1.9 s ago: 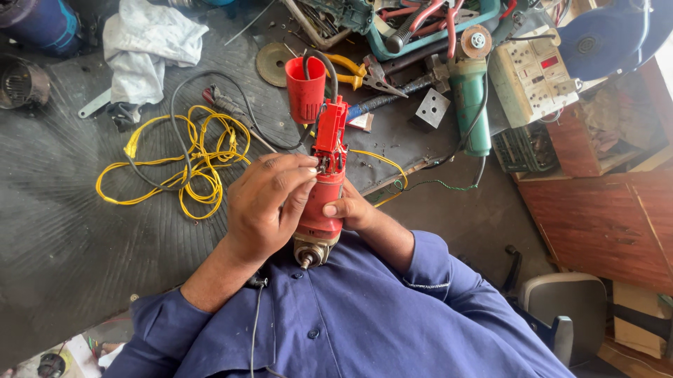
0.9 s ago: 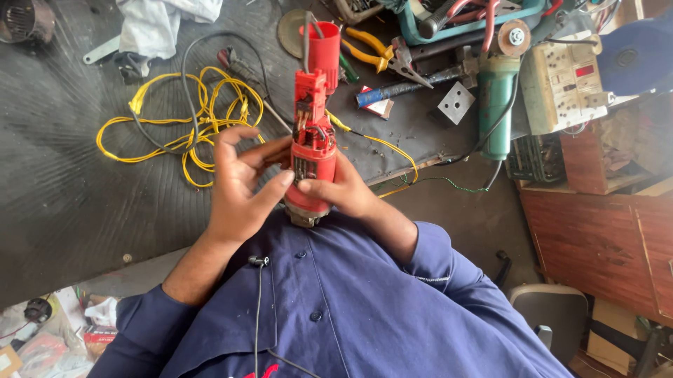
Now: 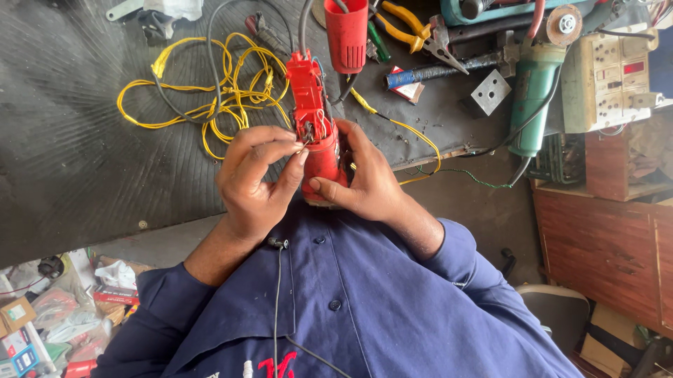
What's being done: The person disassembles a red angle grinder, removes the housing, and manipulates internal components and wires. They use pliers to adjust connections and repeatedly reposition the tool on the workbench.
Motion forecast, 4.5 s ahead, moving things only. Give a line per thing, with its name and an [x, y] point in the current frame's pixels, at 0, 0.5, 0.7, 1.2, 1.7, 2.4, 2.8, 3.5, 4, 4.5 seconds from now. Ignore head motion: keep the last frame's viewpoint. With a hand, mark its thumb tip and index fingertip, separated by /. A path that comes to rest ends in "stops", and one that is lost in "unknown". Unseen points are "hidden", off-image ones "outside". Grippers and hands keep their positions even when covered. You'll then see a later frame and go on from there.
red angle grinder: [321, 155] [320, 153] [318, 154] [312, 152] [264, 169] [238, 160] [240, 163] [235, 166] [268, 190] [254, 181]
red plastic housing cover: [347, 35] [345, 34] [342, 33] [338, 36] [253, 69] [222, 118] [222, 118] [222, 118] [256, 160] [179, 118]
left hand: [304, 152]/[294, 144] [304, 150]/[294, 143] [303, 149]/[293, 142] [294, 147]/[281, 139] [182, 172]/[174, 170] [202, 203]/[173, 152] [200, 207]/[188, 168] [198, 206]/[186, 181] [209, 191]/[198, 155] [130, 129]/[129, 114]
right hand: [313, 186]/[329, 121] [311, 184]/[326, 121] [311, 184]/[326, 121] [307, 184]/[324, 119] [280, 188]/[248, 144] [269, 170]/[239, 148] [266, 186]/[256, 153] [247, 179]/[245, 147] [272, 206]/[288, 176] [268, 201]/[286, 173]

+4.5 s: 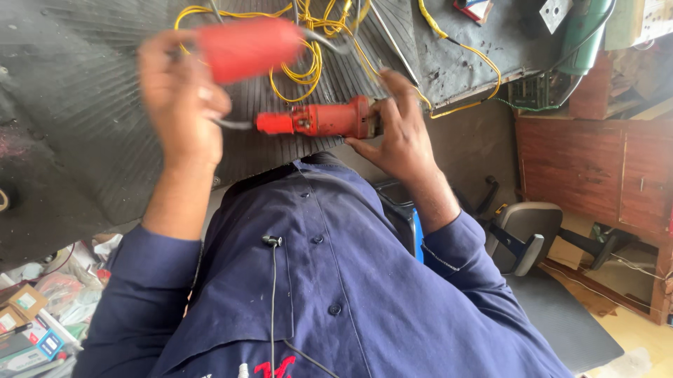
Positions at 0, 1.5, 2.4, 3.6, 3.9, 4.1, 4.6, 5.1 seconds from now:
red angle grinder: [332, 120] [316, 99] [318, 87] stops
red plastic housing cover: [248, 49] [131, 57] stops
left hand: [199, 66]/[191, 47] [289, 125]/[278, 110] [295, 110]/[288, 100] [290, 103]/[285, 93] [289, 102]/[286, 91] [290, 104]/[287, 91] [276, 108]/[269, 96] [286, 110]/[282, 100]
right hand: [348, 140]/[370, 107] [307, 126]/[308, 119] [307, 100]/[308, 88] [313, 104]/[313, 96] [308, 104]/[305, 93] [307, 105]/[306, 95] [308, 110]/[309, 99] [305, 110]/[304, 100]

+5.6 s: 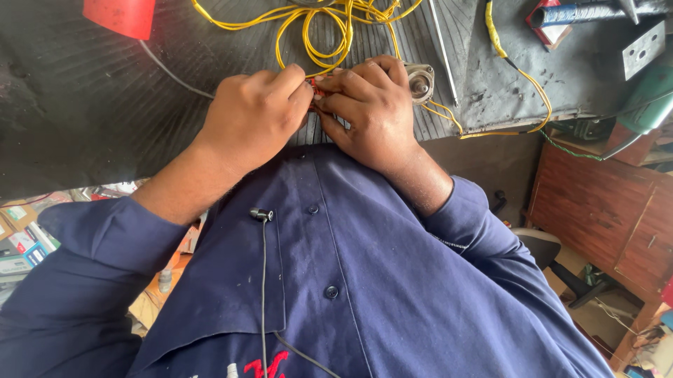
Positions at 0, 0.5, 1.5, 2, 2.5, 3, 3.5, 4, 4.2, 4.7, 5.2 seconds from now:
yellow-handled needle-nose pliers: [628, 6] [628, 6] [628, 6] [557, 31] [473, 60] [372, 94] [343, 103] [319, 123] [315, 115] [325, 124] [330, 111]
left hand: [296, 100]/[290, 104] [302, 107]/[293, 107] [302, 106]/[297, 103] [303, 103]/[303, 94] [302, 104]/[301, 89] [308, 112]/[303, 86] [309, 113]/[303, 86] [312, 116]/[303, 78] [314, 115]/[305, 74] [316, 114]/[307, 82] [315, 116]/[308, 84]

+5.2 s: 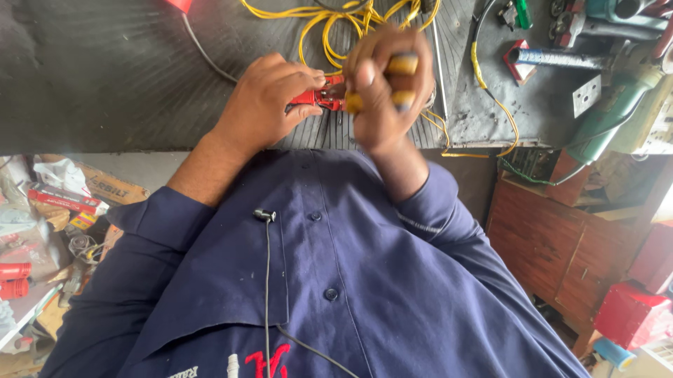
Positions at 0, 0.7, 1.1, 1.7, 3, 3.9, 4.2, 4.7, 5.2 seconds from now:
red angle grinder: [341, 93] [346, 100] [348, 101] [348, 99] [400, 96] [400, 96] [400, 96] [393, 96] [387, 97]
yellow-handled needle-nose pliers: [365, 91] [371, 77] [370, 75] [377, 95] [398, 112] outside stops
small carbon brush with wire: hidden hidden hidden hidden [320, 111] [340, 129] [374, 122] [384, 102] [380, 93]
left hand: [319, 116]/[319, 84] [321, 116]/[320, 86] [320, 119]/[319, 89] [320, 118]/[319, 87] [312, 111]/[315, 100] [335, 123]/[338, 133] [365, 121]/[363, 134] [379, 104]/[380, 98] [369, 94]/[374, 86]
right hand: [366, 67]/[380, 64] [373, 36]/[386, 37] [376, 28]/[388, 27] [404, 60]/[412, 58] [504, 92]/[475, 82] [355, 135]/[356, 118] [381, 129]/[385, 120] [391, 108]/[398, 98] [389, 101]/[390, 90]

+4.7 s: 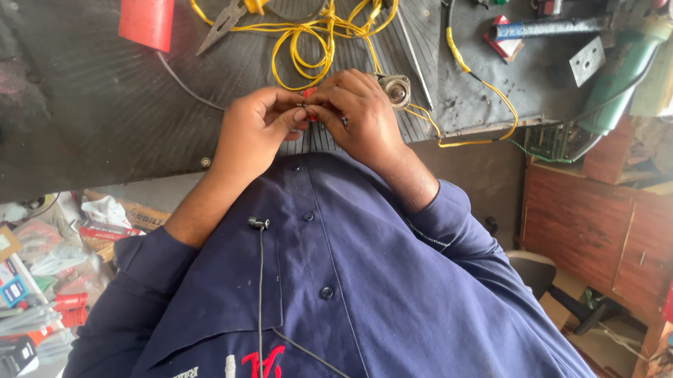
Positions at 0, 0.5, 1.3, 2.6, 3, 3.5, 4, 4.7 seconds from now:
left hand: [302, 109]/[305, 102] [287, 100]/[290, 91] [292, 104]/[286, 96] [293, 115]/[296, 84] [297, 115]/[300, 98] [292, 112]/[292, 102] [296, 111]/[292, 102] [293, 114]/[283, 108]

